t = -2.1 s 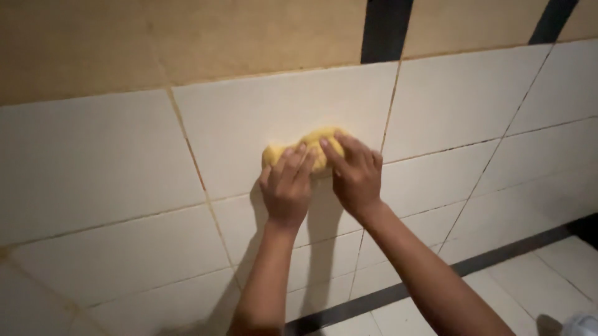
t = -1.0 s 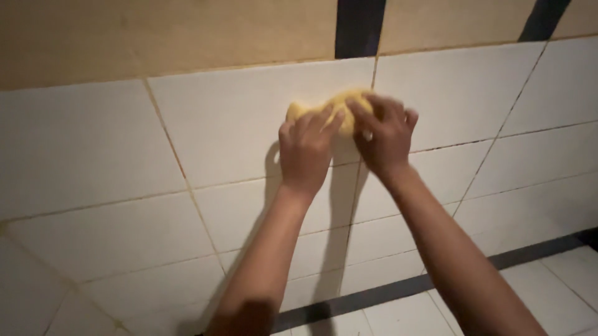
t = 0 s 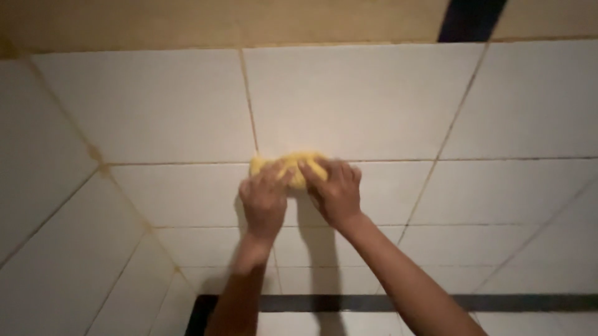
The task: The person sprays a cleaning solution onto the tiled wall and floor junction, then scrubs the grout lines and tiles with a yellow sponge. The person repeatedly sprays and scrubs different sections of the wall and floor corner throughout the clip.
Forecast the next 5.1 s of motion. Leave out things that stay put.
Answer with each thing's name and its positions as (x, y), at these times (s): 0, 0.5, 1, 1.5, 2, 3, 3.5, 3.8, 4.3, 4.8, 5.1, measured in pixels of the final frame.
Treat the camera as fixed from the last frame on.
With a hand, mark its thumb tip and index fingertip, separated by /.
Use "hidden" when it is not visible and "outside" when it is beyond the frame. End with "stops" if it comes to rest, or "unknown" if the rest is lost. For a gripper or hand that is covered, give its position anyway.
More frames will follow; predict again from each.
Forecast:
yellow sponge: (292, 171) (300, 174) (328, 220) (363, 171) (349, 223) (287, 193) (291, 225) (291, 222) (358, 187) (365, 200) (349, 232)
left hand: (282, 180)/(289, 171) (298, 195)/(299, 176) (324, 229)/(331, 221) (358, 188)/(365, 174) (337, 236)/(347, 223) (281, 204)/(284, 193) (286, 232)/(286, 219) (287, 235)/(287, 217) (328, 251)/(328, 224) (344, 225)/(343, 203) (329, 236)/(329, 213)
right hand: (311, 185)/(301, 165) (323, 185)/(311, 172) (348, 235)/(339, 219) (385, 186)/(376, 169) (360, 238)/(356, 220) (303, 206)/(295, 195) (305, 234)/(298, 225) (307, 237)/(302, 224) (370, 209)/(368, 191) (381, 219)/(376, 202) (368, 241)/(360, 226)

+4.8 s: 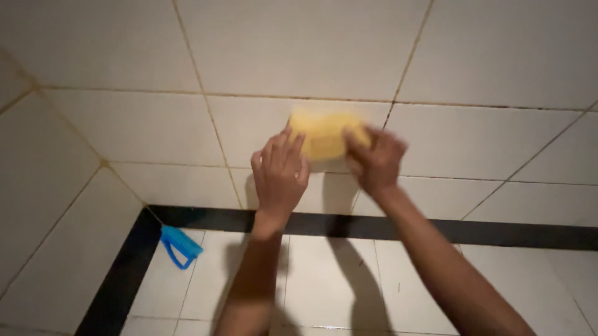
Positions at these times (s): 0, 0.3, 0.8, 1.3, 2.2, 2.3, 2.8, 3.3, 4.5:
yellow sponge: (329, 135) (311, 169) (259, 188) (270, 201) (305, 180) (318, 181) (300, 204) (265, 205) (354, 241)
left hand: (303, 160)/(301, 137) (287, 172)/(286, 147) (242, 201)/(233, 177) (233, 223)/(223, 203) (248, 211)/(250, 194) (251, 211)/(253, 193) (240, 230)/(237, 210) (224, 260)/(220, 253) (259, 242)/(258, 231)
right hand: (348, 158)/(342, 138) (334, 181)/(325, 164) (288, 199)/(273, 183) (296, 208)/(279, 197) (330, 194)/(313, 181) (344, 196)/(327, 183) (327, 214)/(309, 203) (291, 217)/(275, 206) (368, 240)/(359, 232)

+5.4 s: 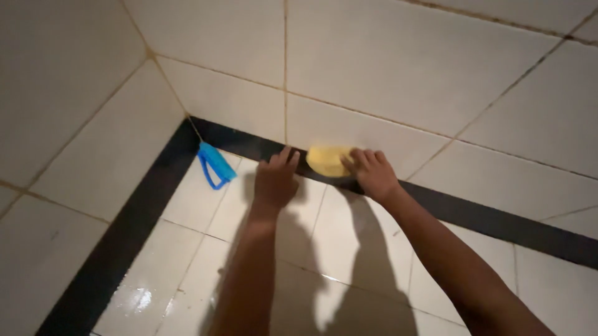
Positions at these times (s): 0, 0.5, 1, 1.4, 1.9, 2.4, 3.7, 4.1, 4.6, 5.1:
yellow sponge: (333, 161) (304, 151) (287, 140) (318, 153) (387, 142) (415, 113) (155, 292) (171, 290) (241, 198) (411, 219)
clear spray bottle with white nozzle: hidden hidden hidden hidden hidden hidden (236, 300) (236, 302) (318, 205) (491, 257)
left hand: (291, 177)/(297, 154) (280, 193)/(282, 167) (277, 189)/(276, 165) (289, 178)/(286, 149) (330, 159)/(334, 129) (367, 151)/(373, 109) (161, 315)/(135, 289) (174, 314)/(148, 287) (239, 219)/(227, 192) (406, 239)/(396, 202)
right hand: (358, 173)/(343, 156) (324, 163)/(313, 147) (305, 160)/(300, 139) (340, 169)/(330, 153) (409, 161)/(394, 142) (429, 132)/(427, 111) (248, 313)/(220, 261) (235, 303)/(221, 263) (304, 196)/(304, 180) (480, 218)/(490, 211)

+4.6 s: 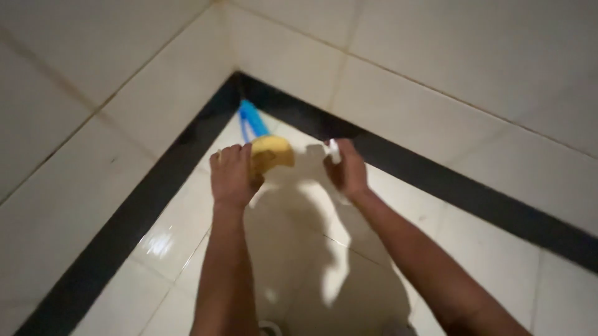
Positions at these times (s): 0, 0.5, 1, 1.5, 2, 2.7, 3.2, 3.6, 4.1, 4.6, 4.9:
yellow sponge: (262, 157) (429, 197) (516, 251) (514, 240) (430, 212) (402, 200) (379, 192) (374, 192) (385, 189) (392, 187) (397, 181)
clear spray bottle with white nozzle: (338, 173) (505, 242) outside outside (540, 284) (497, 262) (453, 246) (449, 244) (478, 245) (504, 243) (490, 232)
left hand: (258, 177)/(248, 148) (420, 215)/(416, 179) (500, 266)/(505, 232) (495, 252)/(503, 223) (415, 212)/(431, 199) (390, 199)/(399, 193) (364, 193)/(373, 183) (362, 192)/(369, 184) (370, 189)/(378, 182) (378, 187)/(391, 175) (379, 181)/(393, 168)
right hand: (325, 162)/(327, 145) (502, 203)/(514, 198) outside (589, 252)/outside (532, 241)/(543, 246) (485, 220)/(496, 230) (433, 207)/(445, 214) (427, 212)/(438, 215) (467, 206)/(478, 214) (511, 201)/(518, 212) (490, 190)/(497, 197)

